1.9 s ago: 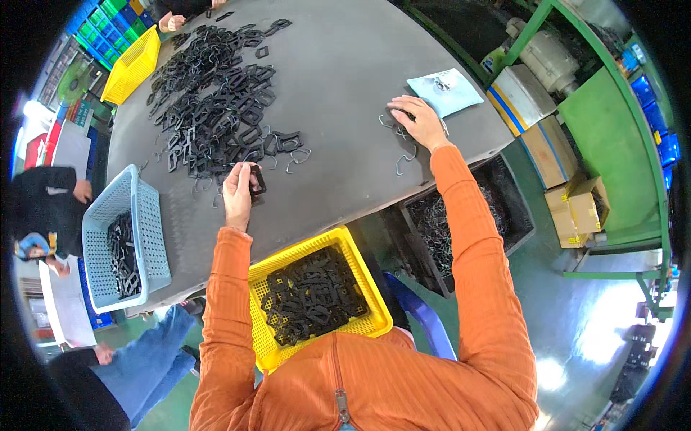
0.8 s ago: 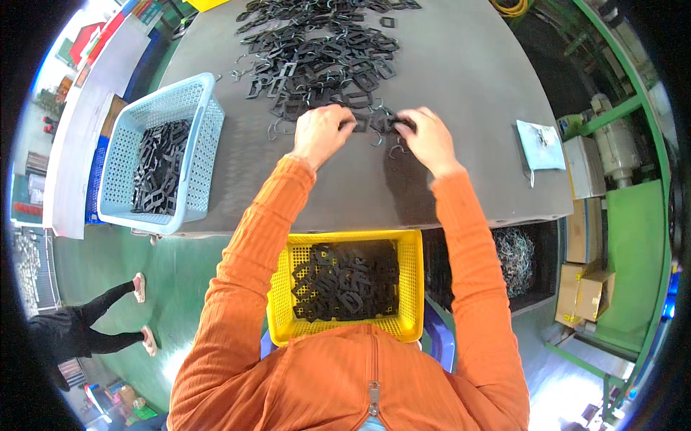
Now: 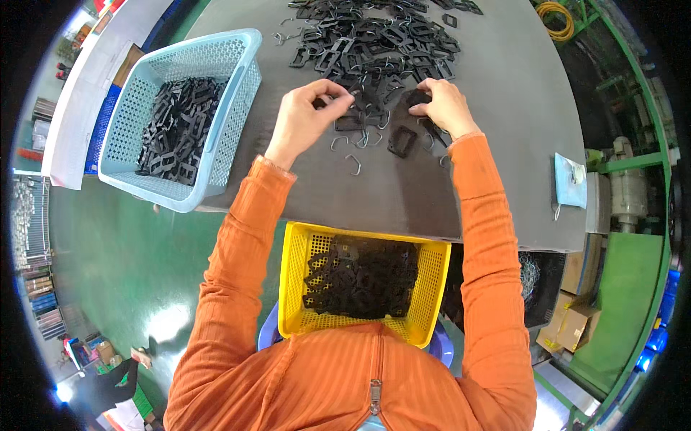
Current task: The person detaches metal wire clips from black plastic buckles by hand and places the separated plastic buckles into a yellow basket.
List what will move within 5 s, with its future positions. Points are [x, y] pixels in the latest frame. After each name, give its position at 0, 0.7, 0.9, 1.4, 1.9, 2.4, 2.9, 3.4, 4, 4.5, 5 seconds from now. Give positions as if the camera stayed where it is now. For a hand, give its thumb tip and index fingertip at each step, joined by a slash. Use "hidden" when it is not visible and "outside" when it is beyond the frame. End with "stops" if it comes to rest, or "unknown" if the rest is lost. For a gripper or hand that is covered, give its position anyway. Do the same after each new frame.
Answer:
black plastic buckle: [402, 141] [407, 155] [397, 221] [403, 223] [403, 223] [403, 223] [408, 217] hidden hidden hidden hidden
black plastic buckle: [417, 99] [419, 143] [391, 246] hidden hidden hidden hidden hidden hidden hidden hidden
black plastic buckle: [436, 130] [436, 130] [436, 130] [436, 130] [429, 137] [461, 119] [415, 202] hidden hidden hidden hidden
left hand: [346, 101]/[341, 99] [349, 123]/[328, 103] [359, 137]/[341, 118] [381, 278]/[376, 266] [383, 197]/[387, 187] [364, 84]/[360, 81] [371, 91]/[361, 83] [394, 80]/[390, 78] [381, 87]/[377, 81] [383, 96]/[374, 88] [378, 67]/[366, 67]
right hand: [415, 106]/[418, 89] [408, 171]/[413, 146] [408, 211]/[407, 188] [452, 118]/[461, 112] [430, 130]/[442, 125] [455, 120]/[466, 124] [396, 212]/[404, 202] [437, 103]/[438, 102] [398, 94]/[397, 89] [409, 122]/[410, 110] [433, 96]/[438, 90]

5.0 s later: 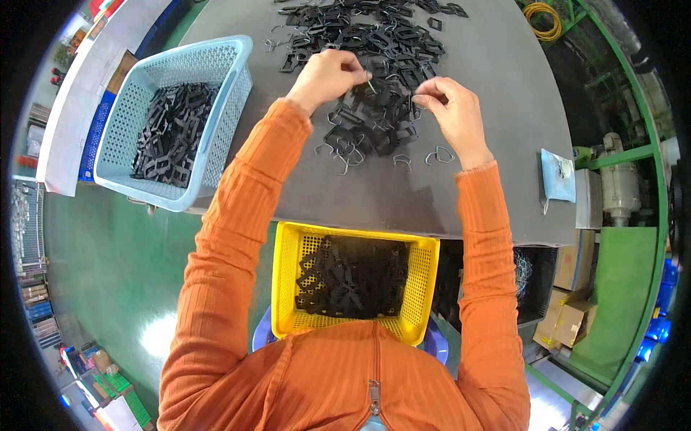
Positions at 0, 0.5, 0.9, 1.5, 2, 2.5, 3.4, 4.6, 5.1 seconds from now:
black plastic buckle: hidden hidden hidden hidden hidden hidden [402, 95] [403, 107] [438, 129]
left hand: [366, 73]/[354, 73] [356, 70]/[343, 75] [341, 83]/[321, 83] [338, 113]/[330, 101] [337, 83]/[332, 79] [344, 82]/[354, 75] [403, 77]/[410, 78] [387, 71]/[389, 66] [384, 104]/[385, 98]
right hand: [418, 98]/[423, 93] [432, 115]/[432, 112] [404, 100]/[405, 95] [432, 75]/[429, 77] [441, 101]/[441, 95] [410, 76]/[409, 75] [415, 92]/[415, 87] [399, 79]/[400, 73] [457, 131]/[458, 121]

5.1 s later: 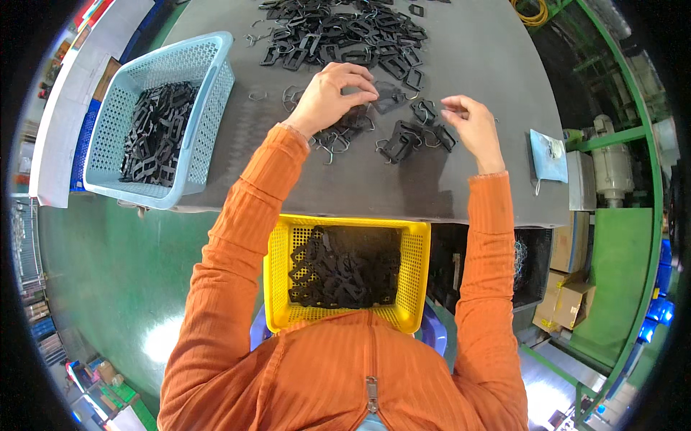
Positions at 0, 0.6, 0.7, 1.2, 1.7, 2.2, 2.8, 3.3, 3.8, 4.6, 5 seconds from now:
black plastic buckle: [444, 138] [444, 138] [444, 138] [444, 138] [442, 138] [436, 117] [458, 96] [405, 133] hidden hidden hidden
black plastic buckle: [413, 79] [415, 75] [427, 73] [462, 113] [456, 135] [442, 117] [464, 97] [407, 130] hidden hidden hidden
black plastic buckle: [423, 111] [423, 111] [423, 111] [423, 111] [423, 111] [423, 111] [447, 93] [401, 138] hidden hidden hidden
black plastic buckle: [387, 99] [361, 78] [358, 82] [374, 92] hidden hidden hidden [356, 89] [336, 72] [326, 67] [357, 68]
black plastic buckle: [398, 147] [398, 147] [398, 147] [398, 147] [398, 147] [398, 147] [398, 147] [397, 145] [412, 129] [401, 97] [396, 97]
left hand: [366, 88]/[367, 83] [322, 59]/[334, 56] [331, 59]/[345, 53] [353, 53]/[361, 52] [386, 99]/[380, 79] [374, 101]/[378, 78] [388, 107]/[389, 81] [367, 105]/[361, 84] [347, 73]/[343, 61] [328, 69]/[333, 67] [353, 81]/[355, 57]
right hand: [443, 113]/[443, 103] [404, 82]/[424, 73] [413, 77]/[425, 72] [451, 119]/[473, 110] [440, 152]/[454, 134] [424, 122]/[436, 115] [448, 94]/[453, 92] [398, 151]/[415, 134] [423, 117]/[425, 114] [395, 90]/[401, 89] [397, 108]/[406, 89]

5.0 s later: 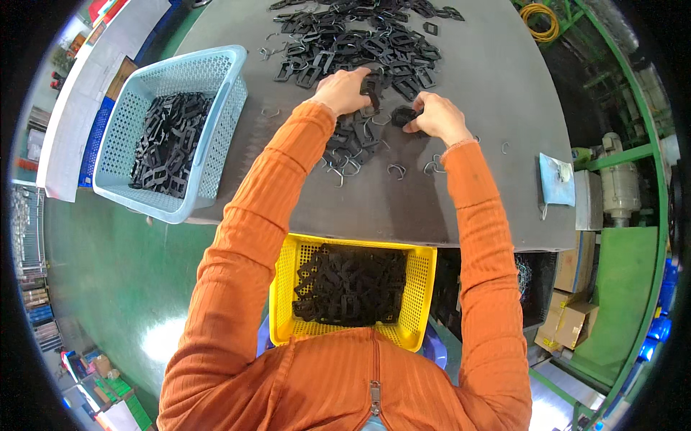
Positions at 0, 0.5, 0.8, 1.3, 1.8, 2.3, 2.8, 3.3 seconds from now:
black plastic buckle: [404, 116] [433, 147] [383, 288] hidden hidden hidden hidden hidden
black plastic buckle: [370, 86] [351, 77] [340, 89] [324, 91] [309, 92] [315, 105] hidden hidden
black plastic buckle: [408, 119] [446, 155] [367, 298] hidden hidden hidden hidden hidden
black plastic buckle: hidden hidden hidden hidden [322, 115] [320, 105] [353, 285] hidden
black plastic buckle: hidden hidden hidden hidden [339, 137] [339, 136] [365, 137] [446, 140]
left hand: [366, 100]/[368, 75] [353, 73]/[356, 69] [342, 89]/[343, 88] [341, 114]/[327, 106] [309, 78]/[317, 78] [320, 110]/[308, 102] [347, 208]/[344, 192] [346, 137]/[338, 127]
right hand: [409, 129]/[418, 110] [433, 149]/[440, 144] [386, 286]/[376, 257] [377, 131]/[390, 109] [416, 105]/[422, 116] [350, 146]/[366, 133] [368, 150]/[383, 135] [444, 138]/[457, 143]

